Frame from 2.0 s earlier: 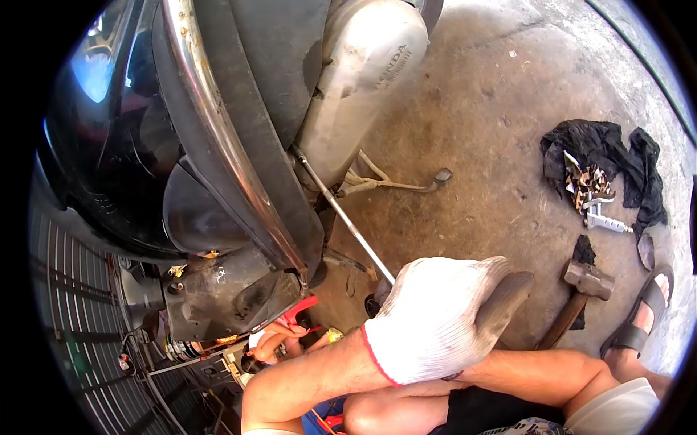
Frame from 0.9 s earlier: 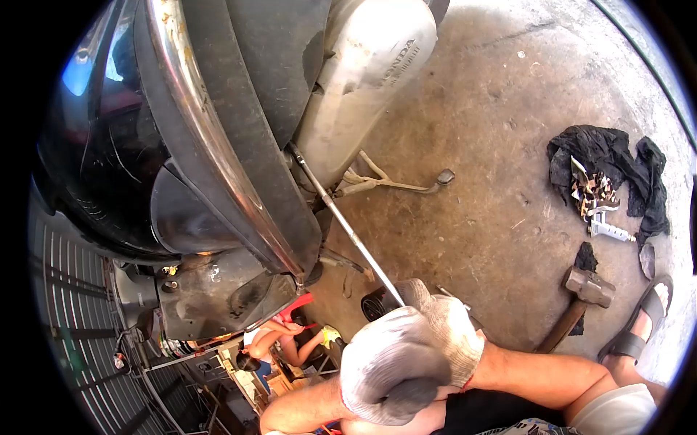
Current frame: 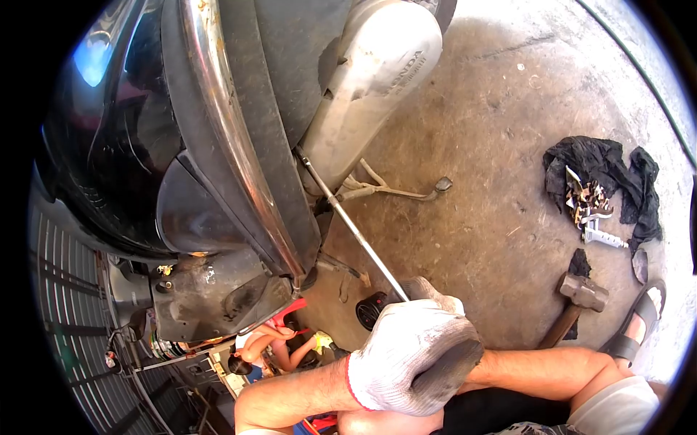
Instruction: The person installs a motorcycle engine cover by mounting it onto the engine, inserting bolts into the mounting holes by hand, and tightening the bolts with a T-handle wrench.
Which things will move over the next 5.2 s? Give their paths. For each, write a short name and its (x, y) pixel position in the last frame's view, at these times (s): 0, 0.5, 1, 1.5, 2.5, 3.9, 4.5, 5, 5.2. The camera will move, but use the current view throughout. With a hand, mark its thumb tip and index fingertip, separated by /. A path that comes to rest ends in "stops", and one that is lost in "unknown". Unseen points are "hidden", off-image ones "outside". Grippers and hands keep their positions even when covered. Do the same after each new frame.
metal T-handle socket wrench: (364, 243) (366, 240) (368, 237) (369, 236) (409, 234) (540, 148) (534, 146) (538, 137) (544, 133)
left hand: (453, 381)/(468, 338) (461, 378)/(478, 331) (463, 376)/(481, 333) (467, 355)/(480, 334) (417, 294)/(423, 286) (531, 126)/(532, 123) (528, 123)/(527, 123) (562, 156)/(570, 176) (564, 142)/(570, 164)
right hand: (396, 322)/(392, 311) (413, 297)/(396, 300) (416, 302)/(395, 305) (411, 292)/(398, 305) (453, 306)/(450, 288) (558, 194)/(547, 188) (564, 214)/(567, 203) (617, 207)/(604, 181) (586, 248)/(580, 214)

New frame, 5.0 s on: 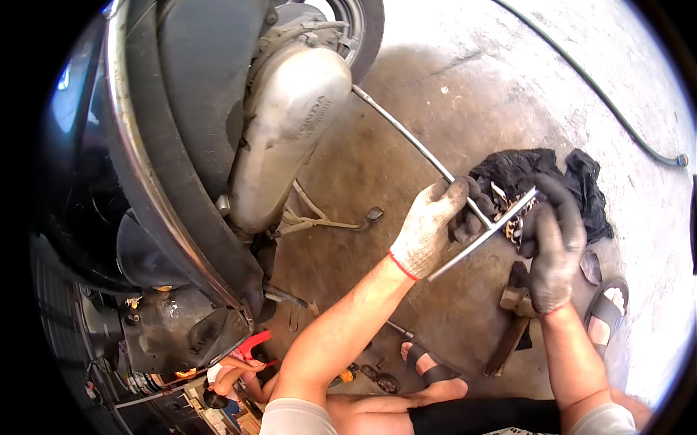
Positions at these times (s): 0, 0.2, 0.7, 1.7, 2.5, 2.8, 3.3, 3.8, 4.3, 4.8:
metal T-handle socket wrench: (436, 163) (437, 159) (437, 153) (430, 144) (439, 160) (440, 158) (439, 153) (432, 163) (430, 149) (424, 130)
left hand: (462, 178)/(478, 195) (461, 164)/(477, 183) (452, 153)/(472, 173) (440, 139)/(455, 152) (432, 141)/(443, 150) (428, 138)/(439, 144) (426, 133)/(439, 140) (424, 140)/(438, 151) (427, 128)/(449, 141) (409, 104)/(429, 116)
right hand: (531, 219)/(517, 194) (492, 267)/(483, 233) (498, 246)/(489, 215) (506, 227)/(493, 202) (506, 229)/(497, 201) (513, 223)/(508, 195) (504, 226)/(517, 210) (458, 200)/(447, 203) (479, 220)/(470, 207) (486, 221)/(492, 209)

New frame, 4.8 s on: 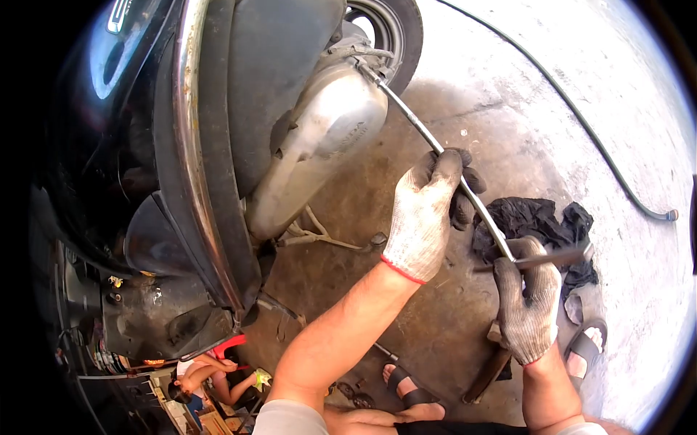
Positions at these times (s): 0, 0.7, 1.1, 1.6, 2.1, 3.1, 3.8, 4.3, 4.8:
metal T-handle socket wrench: (460, 177) (464, 169) (460, 162) (467, 175) (461, 168) (459, 163) (448, 163) (452, 172) (448, 169)
left hand: (455, 154)/(463, 164) (483, 169)/(496, 185) (471, 161)/(487, 177) (465, 154)/(478, 167) (453, 140)/(468, 152) (442, 132)/(455, 141) (439, 138)/(453, 146) (445, 144)/(457, 153) (433, 133)/(449, 146)
right hand: (499, 261)/(503, 251) (534, 271)/(529, 239) (499, 301)/(485, 264) (507, 293)/(496, 268) (540, 272)/(534, 234) (487, 306)/(472, 286) (506, 261)/(487, 203) (486, 218)/(479, 219) (572, 245)/(612, 179)

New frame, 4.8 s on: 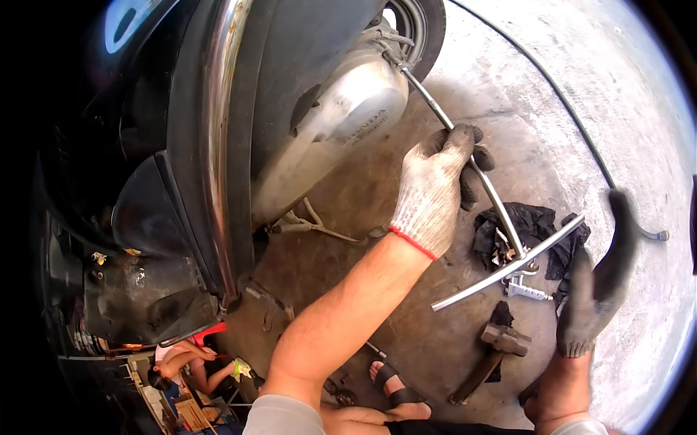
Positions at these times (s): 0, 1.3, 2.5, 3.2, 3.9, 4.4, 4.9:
metal T-handle socket wrench: (475, 165) (485, 160) (481, 155) (479, 154) (365, 253) (362, 257) (381, 255)
left hand: (465, 129)/(477, 144) (555, 308)/(554, 281) (605, 264)/(596, 249) (613, 267)/(590, 252) (340, 222)/(362, 215) (343, 224)/(362, 222) (388, 264)/(405, 276)
right hand: (588, 246)/(624, 192) (498, 225)/(500, 191) (521, 207)/(499, 200) (506, 209)/(499, 187) (403, 324)/(397, 296) (389, 333)/(387, 336) (467, 345)/(474, 316)

